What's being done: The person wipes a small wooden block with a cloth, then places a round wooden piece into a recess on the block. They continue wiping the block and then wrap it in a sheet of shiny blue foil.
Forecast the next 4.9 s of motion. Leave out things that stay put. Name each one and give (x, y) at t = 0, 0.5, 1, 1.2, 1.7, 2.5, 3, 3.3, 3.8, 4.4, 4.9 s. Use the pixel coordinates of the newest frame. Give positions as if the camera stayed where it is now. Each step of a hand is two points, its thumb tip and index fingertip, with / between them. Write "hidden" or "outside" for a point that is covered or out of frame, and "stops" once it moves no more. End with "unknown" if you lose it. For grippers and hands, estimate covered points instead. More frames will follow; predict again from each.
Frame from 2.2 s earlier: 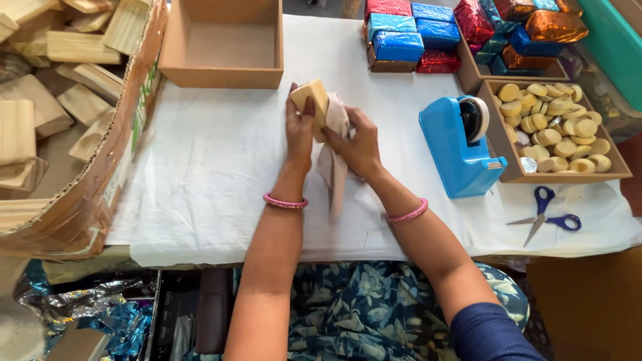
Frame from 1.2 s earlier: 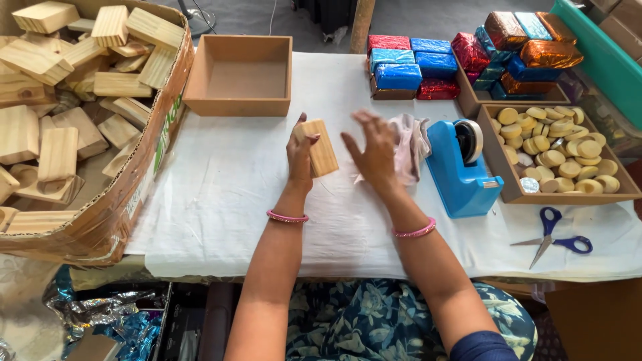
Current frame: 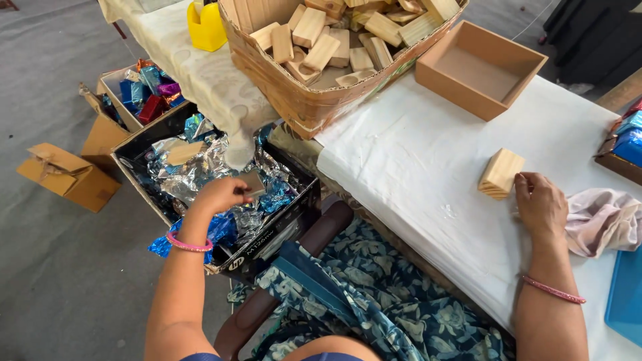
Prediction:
small wooden block: (501, 172) (501, 172) (501, 172) (501, 172) (541, 183) (624, 169) stops
light blue and silver foil sheet: (277, 195) (276, 192) (272, 196) (312, 179) (529, 149) (533, 153) (520, 163) (528, 159) (521, 167) (510, 173) (505, 184)
flat brown cardboard piece: (249, 186) (232, 192) (232, 192) (232, 192) (232, 192) hidden hidden hidden hidden hidden hidden
left hand: (255, 196)/(250, 193) (271, 212)/(272, 204) (274, 180)/(265, 184) (302, 174)/(294, 173) (507, 130)/(504, 133) (499, 147)/(503, 139) (497, 158)/(499, 150) (513, 173)/(514, 146) (501, 173)/(520, 124) (492, 161)/(499, 164) (492, 157)/(503, 152)
right hand: (519, 175)/(521, 177) (520, 176)/(522, 174) (517, 177)/(519, 174) (520, 178)/(522, 176) (506, 196)/(517, 191) (532, 181)/(538, 174) (520, 178)/(529, 184) (540, 177)/(553, 167) (522, 182)/(551, 173) (505, 190)/(504, 184) (502, 192)/(510, 188)

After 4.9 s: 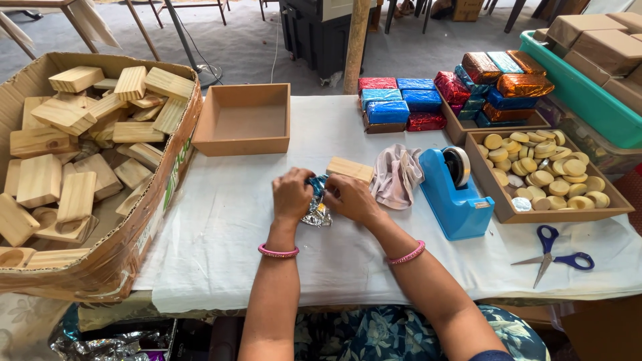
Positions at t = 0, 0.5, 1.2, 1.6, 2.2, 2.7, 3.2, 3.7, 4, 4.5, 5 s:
small wooden block: (350, 170) (350, 170) (350, 170) (350, 170) (350, 170) (350, 170) (358, 152) stops
light blue and silver foil sheet: (317, 201) (325, 200) (310, 191) (315, 207) (328, 204) (330, 211) (322, 202) (324, 207) (323, 205) stops
left hand: (302, 178)/(305, 169) (319, 191)/(319, 184) (272, 173)/(263, 172) (292, 166)/(274, 167) (308, 177)/(303, 170) (332, 189)/(313, 170) (347, 211)/(325, 178) (345, 222)/(329, 179) (344, 223)/(330, 179) (343, 220)/(329, 180) (338, 192)/(333, 178)
right hand: (327, 199)/(329, 192) (330, 188)/(333, 181) (336, 180)/(343, 180) (328, 186)/(334, 172) (352, 180)/(354, 172) (340, 191)/(339, 182) (363, 174)/(362, 169) (354, 200)/(344, 192) (359, 201)/(360, 196) (349, 201)/(350, 190) (355, 197)/(360, 196)

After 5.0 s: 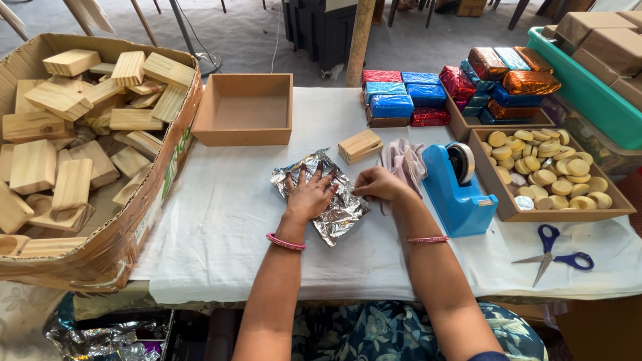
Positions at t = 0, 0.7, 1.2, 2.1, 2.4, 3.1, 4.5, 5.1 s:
small wooden block: (360, 146) (360, 146) (352, 160) (319, 176) (321, 195) (319, 193) (321, 199) (323, 198)
light blue and silver foil sheet: (321, 197) (316, 201) (320, 193) (319, 190) (319, 190) (317, 177) (319, 186) (322, 187)
left hand: (338, 187)/(332, 173) (340, 188)/(319, 169) (344, 212)/(327, 176) (289, 151)/(307, 162) (312, 165)/(316, 167) (331, 215)/(315, 174) (322, 195)/(308, 186) (325, 189)/(309, 191)
right hand: (354, 193)/(359, 192) (373, 147)/(391, 135) (355, 163)/(375, 135) (337, 179)/(336, 155) (328, 207)/(333, 180) (329, 183)/(335, 177) (333, 191)/(346, 189) (333, 187)/(346, 187)

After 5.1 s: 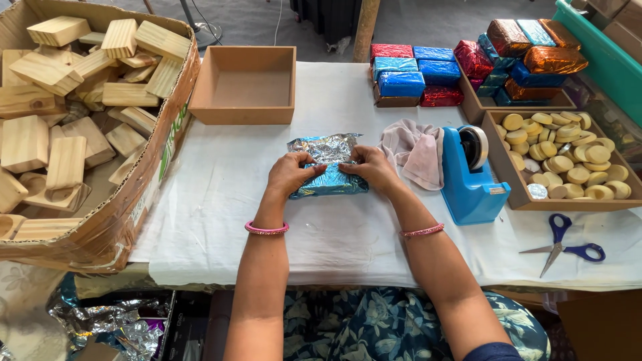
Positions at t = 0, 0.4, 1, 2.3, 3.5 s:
left hand: (330, 169)/(313, 171) (326, 169)/(311, 170) (293, 175)/(285, 166) (326, 167)/(315, 167) (322, 171)/(317, 167)
right hand: (338, 167)/(351, 168) (332, 169)/(335, 159) (332, 171)/(334, 162) (351, 150)/(381, 126) (338, 168)/(340, 148)

